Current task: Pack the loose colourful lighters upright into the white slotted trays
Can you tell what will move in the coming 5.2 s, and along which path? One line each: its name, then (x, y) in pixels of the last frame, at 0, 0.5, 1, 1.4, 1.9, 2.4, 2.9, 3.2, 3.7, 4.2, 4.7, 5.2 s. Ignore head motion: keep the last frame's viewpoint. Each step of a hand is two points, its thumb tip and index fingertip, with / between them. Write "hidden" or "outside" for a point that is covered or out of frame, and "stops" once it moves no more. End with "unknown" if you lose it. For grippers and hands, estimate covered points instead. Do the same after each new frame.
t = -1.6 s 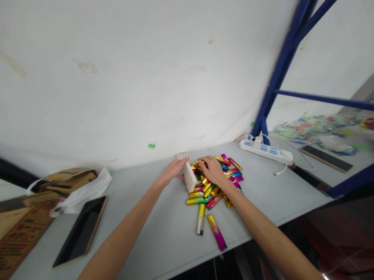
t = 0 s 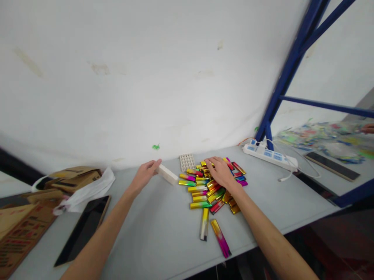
white slotted tray: (168, 174) (170, 164) stops
white slotted tray: (187, 163) (187, 163) (187, 163) (189, 159) (160, 178) (165, 196) (167, 192) (167, 193) (167, 194) (164, 194) (156, 194) (168, 192)
magenta and gold lighter: (220, 238) (220, 238) (220, 238) (220, 238) (230, 228) (201, 173) (186, 173) (187, 174) (173, 175) (161, 181) (152, 184) (152, 184)
left hand: (162, 159)/(161, 168) (163, 168)/(162, 168) (184, 170)/(185, 171) (187, 164)/(185, 165) (146, 181)/(148, 189) (160, 194)/(163, 192) (167, 193)/(168, 190) (165, 197)/(166, 185) (164, 209)/(164, 189) (166, 208)/(165, 190) (155, 205)/(155, 189) (166, 207)/(163, 193)
right hand: (206, 161)/(204, 164) (210, 159)/(208, 162) (219, 154)/(214, 157) (215, 175)/(216, 180) (235, 233)/(226, 226) (206, 167)/(204, 165) (180, 171)/(187, 181) (183, 172)/(189, 181) (172, 176)/(174, 180) (161, 186)/(167, 184) (184, 169)/(184, 171) (222, 175)/(219, 173)

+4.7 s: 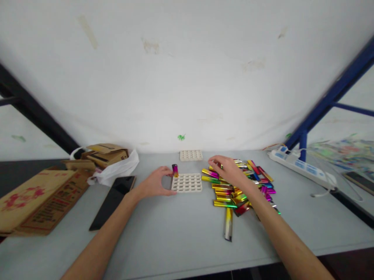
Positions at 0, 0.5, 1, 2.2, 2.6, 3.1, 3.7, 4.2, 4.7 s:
white slotted tray: (187, 183) (196, 184) stops
green and gold lighter: (270, 214) (270, 214) (264, 214) (212, 162) (213, 171) (209, 171) (192, 174) (185, 177) (185, 177)
left hand: (175, 193)/(175, 178) (186, 197)/(182, 182) (186, 194)/(184, 180) (187, 195)/(184, 182) stops
right hand: (209, 163)/(207, 165) (252, 177)/(247, 174) (265, 212)/(258, 208) (207, 156)/(208, 165) (207, 159)/(213, 176) (208, 159)/(203, 174) (188, 175)/(193, 179) (195, 183)/(196, 180) (225, 228)/(220, 230)

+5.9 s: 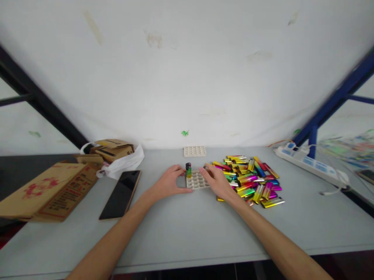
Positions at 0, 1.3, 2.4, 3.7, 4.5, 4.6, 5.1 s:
silver and gold lighter: (207, 169) (189, 174) (189, 174) (189, 174) hidden hidden hidden
red and gold lighter: hidden hidden (211, 163) (197, 173) (190, 176) stops
right hand: (199, 169)/(207, 177) (210, 164)/(210, 164) (210, 161)/(207, 162) (194, 170)/(196, 178) (187, 181)/(192, 177) (191, 177)/(196, 175) (223, 176)/(225, 175)

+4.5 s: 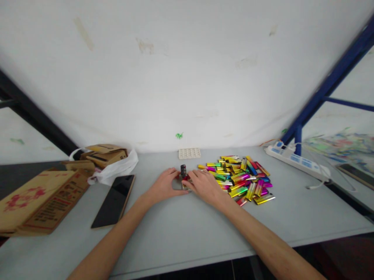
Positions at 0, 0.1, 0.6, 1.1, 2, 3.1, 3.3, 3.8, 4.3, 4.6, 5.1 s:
green and gold lighter: hidden hidden (217, 173) (214, 163) (201, 176) (201, 178) (200, 176) (191, 180) (185, 183) stops
right hand: (183, 183)/(188, 180) (186, 179)/(191, 177) (218, 177)/(220, 175) (214, 155)/(212, 161) (194, 176)/(199, 184) (193, 177)/(199, 185) (192, 173)/(197, 181) (187, 176)/(192, 183) (182, 188)/(188, 184) (208, 166)/(209, 167) (206, 162)/(208, 160)

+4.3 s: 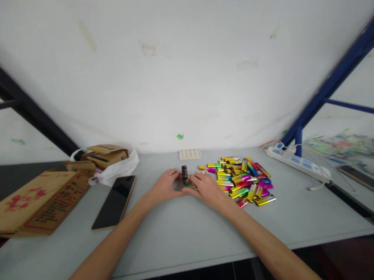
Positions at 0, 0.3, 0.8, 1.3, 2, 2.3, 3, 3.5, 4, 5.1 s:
magenta and gold lighter: (207, 169) (208, 169) (210, 163) (207, 166) (203, 168) (198, 174) (191, 172) stops
green and gold lighter: (222, 199) (222, 199) (222, 199) (222, 199) (222, 199) (222, 199) (222, 199) (223, 199) (221, 170) (205, 173)
right hand: (183, 188)/(189, 185) (209, 167)/(210, 168) (207, 163)/(209, 161) (200, 163)/(202, 172) (197, 167)/(201, 176) (194, 169)/(197, 177) (214, 165)/(213, 165) (225, 202)/(221, 199) (216, 169)/(219, 173) (203, 162)/(201, 179)

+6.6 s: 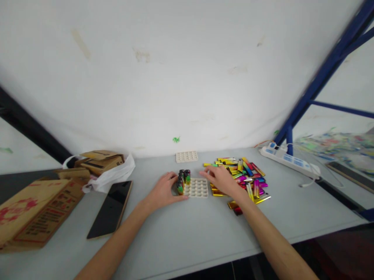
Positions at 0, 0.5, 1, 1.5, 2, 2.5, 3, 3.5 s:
silver and gold lighter: (262, 199) (262, 199) (247, 183) (233, 175) (201, 169) (201, 169) (191, 179) (188, 181)
right hand: (199, 172)/(203, 176) (251, 175)/(252, 176) (244, 187)/(245, 179) (230, 171)/(229, 171) (195, 168)/(204, 179) (195, 168)/(200, 177) (188, 177)/(195, 184) (186, 187)/(191, 185)

